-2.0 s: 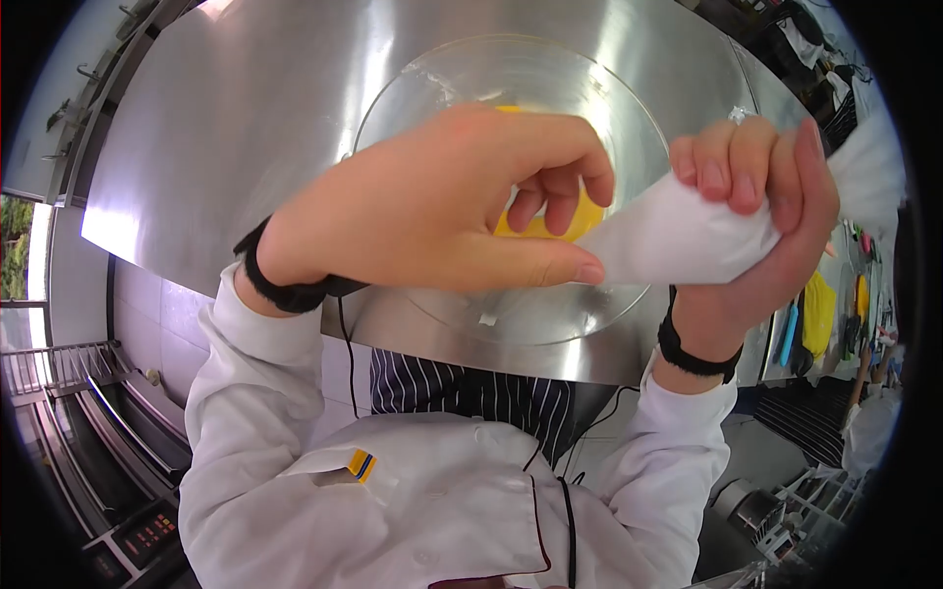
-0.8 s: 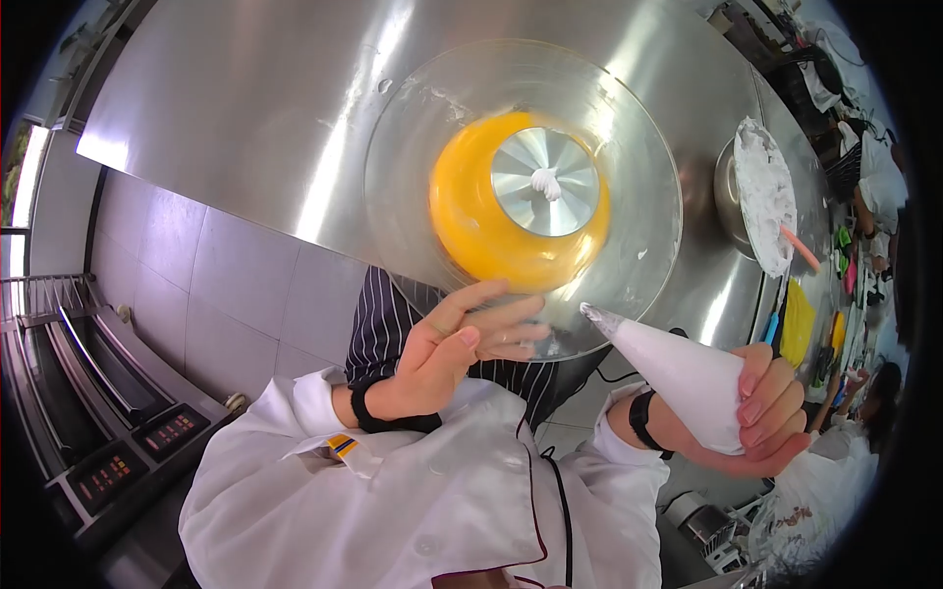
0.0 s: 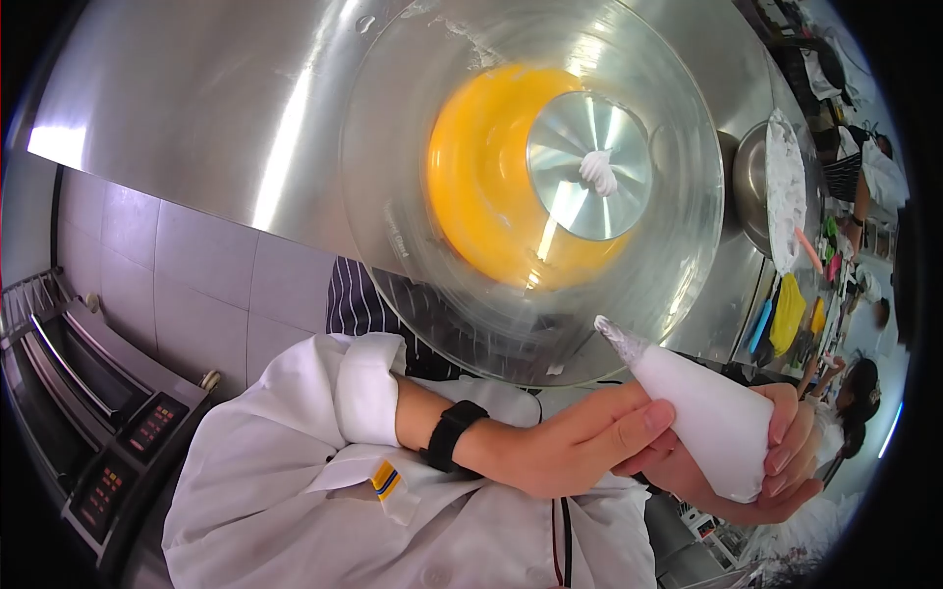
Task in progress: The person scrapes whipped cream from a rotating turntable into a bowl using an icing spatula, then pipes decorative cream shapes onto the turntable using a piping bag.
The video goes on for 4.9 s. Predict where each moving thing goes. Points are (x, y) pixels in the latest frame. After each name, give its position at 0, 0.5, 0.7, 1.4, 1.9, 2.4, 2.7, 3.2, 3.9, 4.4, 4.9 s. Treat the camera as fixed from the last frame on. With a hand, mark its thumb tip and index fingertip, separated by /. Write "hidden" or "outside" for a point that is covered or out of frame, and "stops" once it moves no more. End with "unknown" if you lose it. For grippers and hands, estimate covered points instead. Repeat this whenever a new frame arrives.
white piping bag with metal tip: (704, 415) (694, 399) (692, 395) (688, 396) (686, 393) (686, 394) (686, 391) (686, 391) (684, 395) (701, 417) (697, 398)
left hand: (657, 413)/(669, 443) (634, 385)/(658, 446) (636, 379)/(657, 446) (629, 382)/(642, 443) (626, 377)/(644, 441) (627, 378)/(643, 442) (627, 379)/(643, 443) (628, 381)/(638, 440) (628, 383)/(637, 445) (651, 410)/(656, 465) (639, 398)/(651, 447)
right hand: (799, 492)/(768, 491) (817, 462)/(768, 478) (814, 457)/(765, 473) (813, 459)/(763, 475) (811, 459)/(756, 478) (809, 459)/(756, 476) (808, 461)/(757, 475) (807, 460)/(758, 471) (805, 458)/(758, 473) (805, 489)/(759, 500) (819, 466)/(761, 480)

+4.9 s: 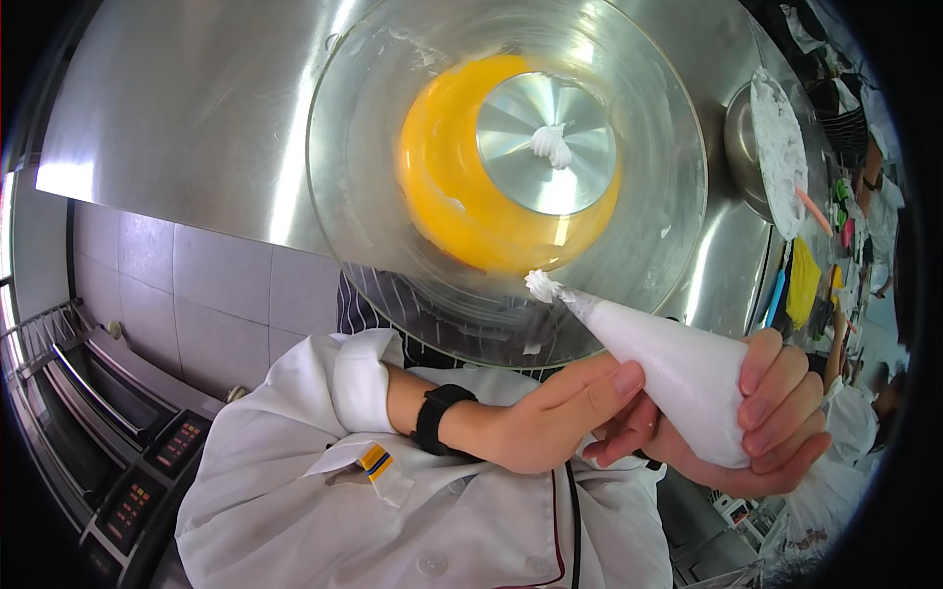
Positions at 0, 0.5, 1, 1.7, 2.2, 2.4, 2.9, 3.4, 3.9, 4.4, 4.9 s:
white piping bag with metal tip: (681, 373) (679, 369) (682, 375) (669, 387) (665, 425) (714, 405) (729, 402) (720, 393) (705, 404) (683, 376) (673, 367)
left hand: (618, 375)/(637, 428) (615, 366)/(634, 424) (622, 364)/(635, 424) (609, 378)/(630, 436) (620, 440)/(619, 479) (632, 433)/(637, 434) (604, 424)/(624, 403) (588, 430)/(595, 419) (657, 410)/(667, 440) (635, 373)/(645, 435) (619, 359)/(636, 426)
right hand: (830, 446)/(760, 464) (819, 446)/(755, 463) (812, 458)/(747, 473) (798, 472)/(738, 484) (803, 473)/(757, 485) (830, 464)/(781, 479) (835, 454)/(789, 469) (837, 455)/(786, 471) (828, 497)/(768, 501) (824, 468)/(757, 477) (817, 458)/(751, 463)

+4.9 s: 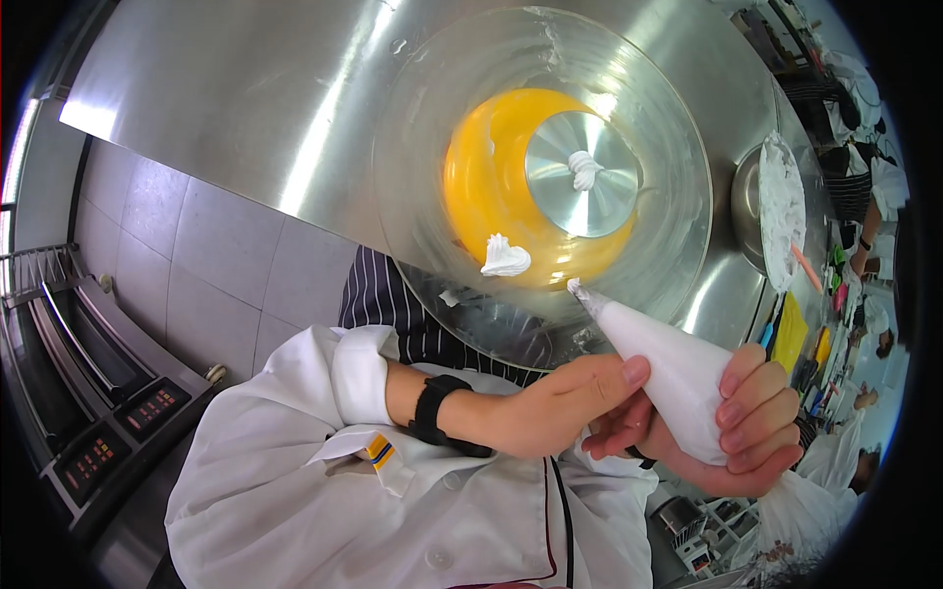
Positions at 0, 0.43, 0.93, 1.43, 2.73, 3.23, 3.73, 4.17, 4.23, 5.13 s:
white piping bag with metal tip: (672, 371) (672, 369) (671, 368) (670, 369) (675, 378) (673, 376) (677, 374) (674, 379) (673, 379) (718, 408)
left hand: (627, 360)/(633, 426) (626, 360)/(627, 420) (625, 362)/(627, 420) (626, 364)/(627, 420) (631, 373)/(629, 435) (629, 365)/(630, 430) (632, 364)/(629, 427) (632, 369)/(629, 434) (631, 370)/(629, 434) (589, 417)/(585, 426)

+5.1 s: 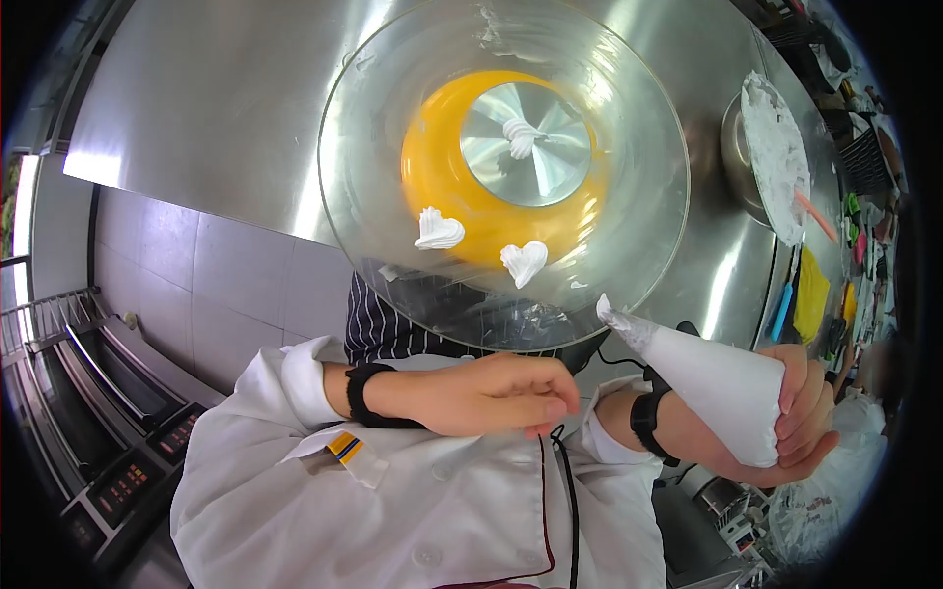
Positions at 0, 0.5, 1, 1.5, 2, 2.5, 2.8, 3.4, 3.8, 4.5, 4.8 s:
white piping bag with metal tip: (713, 383) (704, 386) (688, 369) (705, 338) (673, 344) (631, 309) (623, 303) (628, 299) (629, 297) (630, 309) (659, 341)
left hand: (563, 401)/(566, 411) (455, 348)/(500, 334) (438, 329)/(475, 331) (487, 459)/(512, 453) (592, 418)/(578, 448) (589, 318)/(599, 408) (580, 309)/(592, 403) (585, 306)/(602, 395) (586, 312)/(599, 397) (590, 323)/(604, 407) (620, 352)/(614, 433)
right hand: (834, 433)/(782, 453) (808, 426)/(763, 445) (814, 413)/(763, 436) (849, 401)/(789, 428) (854, 423)/(774, 448) (812, 451)/(726, 448) (805, 439)/(719, 438) (804, 430)/(725, 424) (807, 432)/(724, 431) (803, 439)/(725, 433) (823, 456)/(744, 464)

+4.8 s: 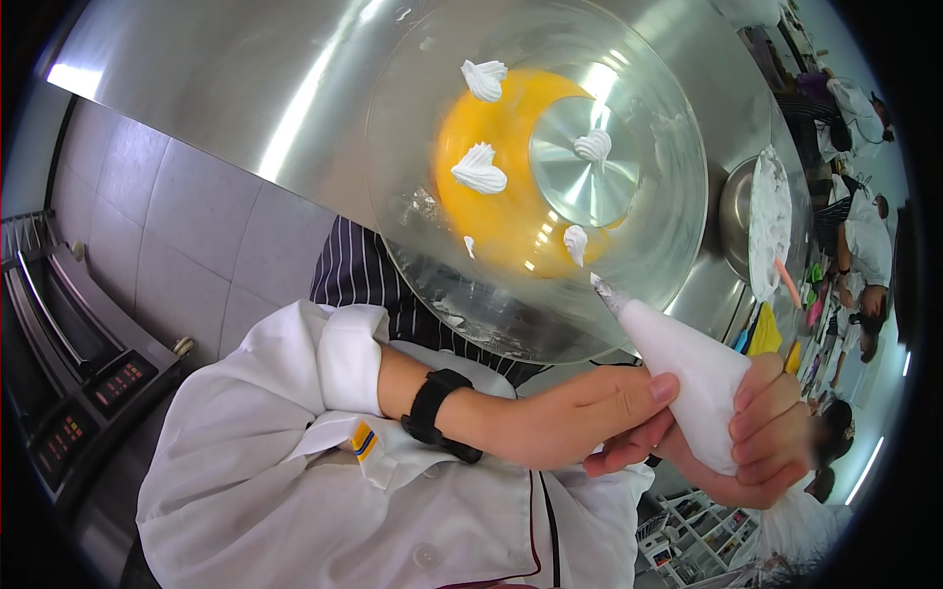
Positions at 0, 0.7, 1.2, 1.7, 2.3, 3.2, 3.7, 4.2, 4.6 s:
white piping bag with metal tip: (693, 371) (692, 338) (694, 333) (696, 330) (687, 341) (726, 373) (720, 367) (723, 374) (714, 374)
left hand: (660, 377)/(636, 444) (662, 342)/(654, 421) (661, 336)/(654, 415) (664, 338)/(659, 411) (659, 352)/(651, 426) (543, 430)/(567, 409) (509, 425)/(522, 417) (606, 474)/(604, 460) (690, 405)/(670, 440)
right hand: (803, 467)/(746, 471) (806, 422)/(756, 429) (809, 424)/(753, 427) (801, 432)/(752, 430) (800, 436)/(749, 434) (810, 438)/(771, 443) (810, 433)/(768, 438) (821, 452)/(774, 459) (808, 470)/(762, 467)

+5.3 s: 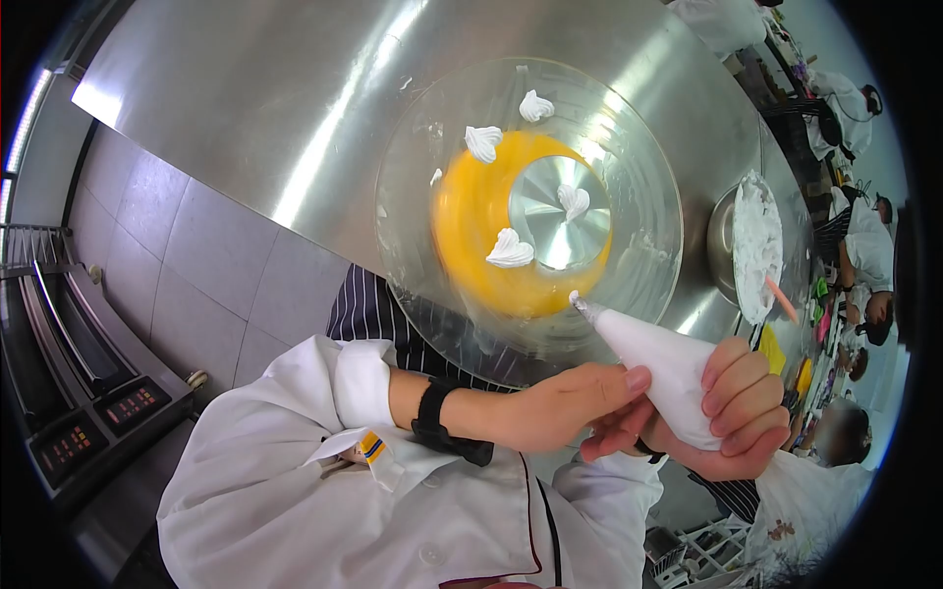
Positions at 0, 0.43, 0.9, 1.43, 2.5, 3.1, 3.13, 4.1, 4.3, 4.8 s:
left hand: (634, 368)/(625, 436) (638, 368)/(616, 438) (628, 351)/(633, 428) (623, 348)/(630, 426) (619, 352)/(623, 417) (627, 368)/(625, 436) (629, 370)/(625, 439) (631, 357)/(640, 423) stops
right hand: (784, 434)/(729, 441) (781, 434)/(729, 443) (776, 422)/(728, 430) (771, 419)/(724, 425) unknown

